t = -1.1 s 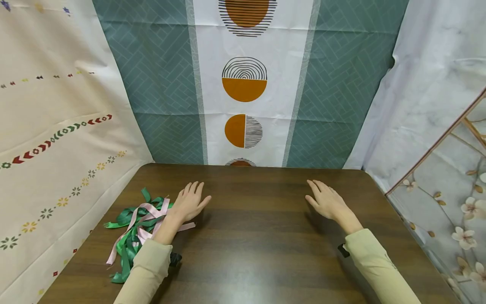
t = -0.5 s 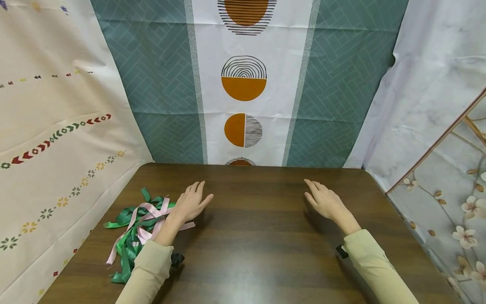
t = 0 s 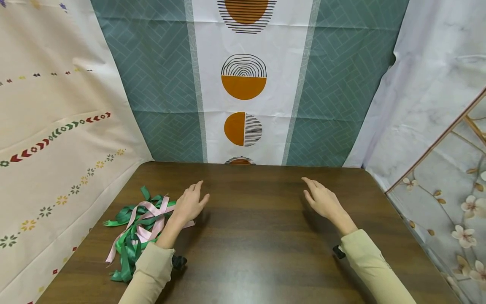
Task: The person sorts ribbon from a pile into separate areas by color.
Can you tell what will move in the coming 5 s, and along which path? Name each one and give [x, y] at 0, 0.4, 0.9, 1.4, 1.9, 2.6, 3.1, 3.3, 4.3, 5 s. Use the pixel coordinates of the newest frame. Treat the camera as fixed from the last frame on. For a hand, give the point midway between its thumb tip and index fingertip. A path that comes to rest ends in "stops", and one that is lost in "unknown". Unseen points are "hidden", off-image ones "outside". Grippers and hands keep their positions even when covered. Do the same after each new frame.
bright green satin ribbon: [144, 244] [144, 244] [144, 244] [144, 244] [144, 244] [144, 244] [144, 244] [144, 244] [144, 244] [171, 233]
left hand: [203, 188] [203, 186] [204, 188] [205, 192] [205, 200] [202, 206] [197, 201] [192, 201] [174, 208] [176, 217]
right hand: [302, 185] [297, 185] [293, 189] [288, 194] [276, 200] [258, 202] [249, 200] [244, 201] [229, 208] [225, 215]

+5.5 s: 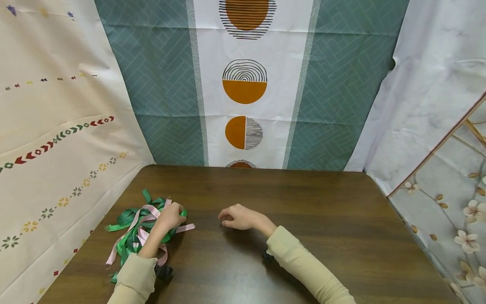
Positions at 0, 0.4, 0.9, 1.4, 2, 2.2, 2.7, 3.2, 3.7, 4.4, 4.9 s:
bright green satin ribbon: [169, 234] [173, 232] [185, 232] [192, 205] [207, 192] [215, 189] [231, 191] [245, 187] [252, 185] [255, 188] [255, 188]
left hand: [180, 220] [191, 225] [193, 227] [165, 208] [152, 199] [150, 198] [157, 197] [163, 191] [170, 186] [171, 184] [170, 182]
right hand: [218, 222] [203, 212] [199, 230] [222, 202] [264, 183] [279, 181] [304, 185] [323, 183] [333, 184] [335, 185] [338, 186]

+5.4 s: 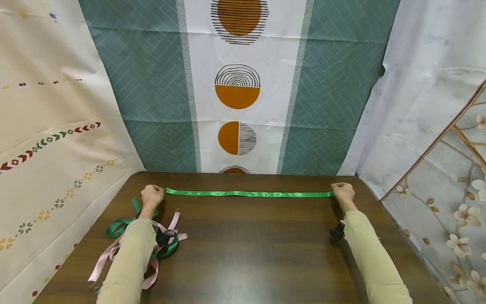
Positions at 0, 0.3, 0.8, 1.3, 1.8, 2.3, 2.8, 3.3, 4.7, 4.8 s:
left hand: [158, 194] [160, 193] [166, 189] [170, 189] [176, 189] [178, 192] [180, 195] [185, 197] [192, 207] [190, 207]
right hand: [332, 186] [329, 184] [324, 183] [315, 182] [308, 183] [297, 184] [292, 186] [287, 189] [275, 197] [274, 198]

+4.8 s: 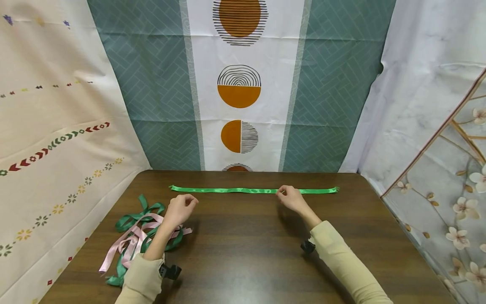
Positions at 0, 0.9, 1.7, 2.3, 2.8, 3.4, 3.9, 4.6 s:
dark green ribbon: [172, 244] [172, 244] [172, 244] [172, 242] [171, 241] [179, 236] [205, 230] [220, 225]
left hand: [194, 202] [182, 213] [174, 222] [169, 229] [166, 223] [193, 217] [213, 225] [214, 222]
right hand: [275, 194] [256, 205] [246, 205] [240, 209] [229, 216] [219, 220] [210, 219] [225, 223]

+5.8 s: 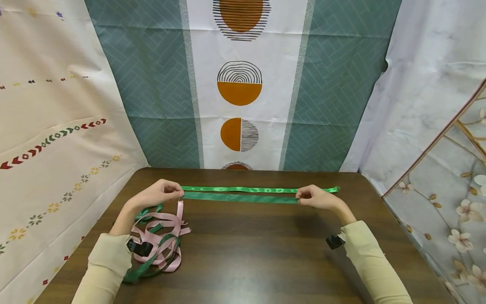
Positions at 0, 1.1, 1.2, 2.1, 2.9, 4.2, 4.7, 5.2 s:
dark green ribbon: [238, 198] [253, 195] stops
right hand: [296, 203] [321, 198] [321, 199] [325, 196] [313, 193] [287, 196] [285, 198] [282, 199]

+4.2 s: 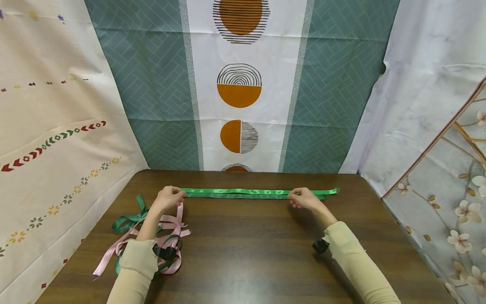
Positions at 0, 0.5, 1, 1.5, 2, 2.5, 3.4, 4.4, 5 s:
dark green ribbon: [164, 264] [164, 264] [164, 264] [164, 264] [164, 264] [164, 264] [164, 264] [157, 243] [212, 218]
left hand: [182, 195] [175, 195] [173, 198] [172, 200] [167, 208] [165, 216] [170, 239] [164, 227] [210, 228]
right hand: [287, 198] [285, 199] [282, 200] [276, 204] [271, 207] [265, 210] [245, 221] [230, 224] [215, 224]

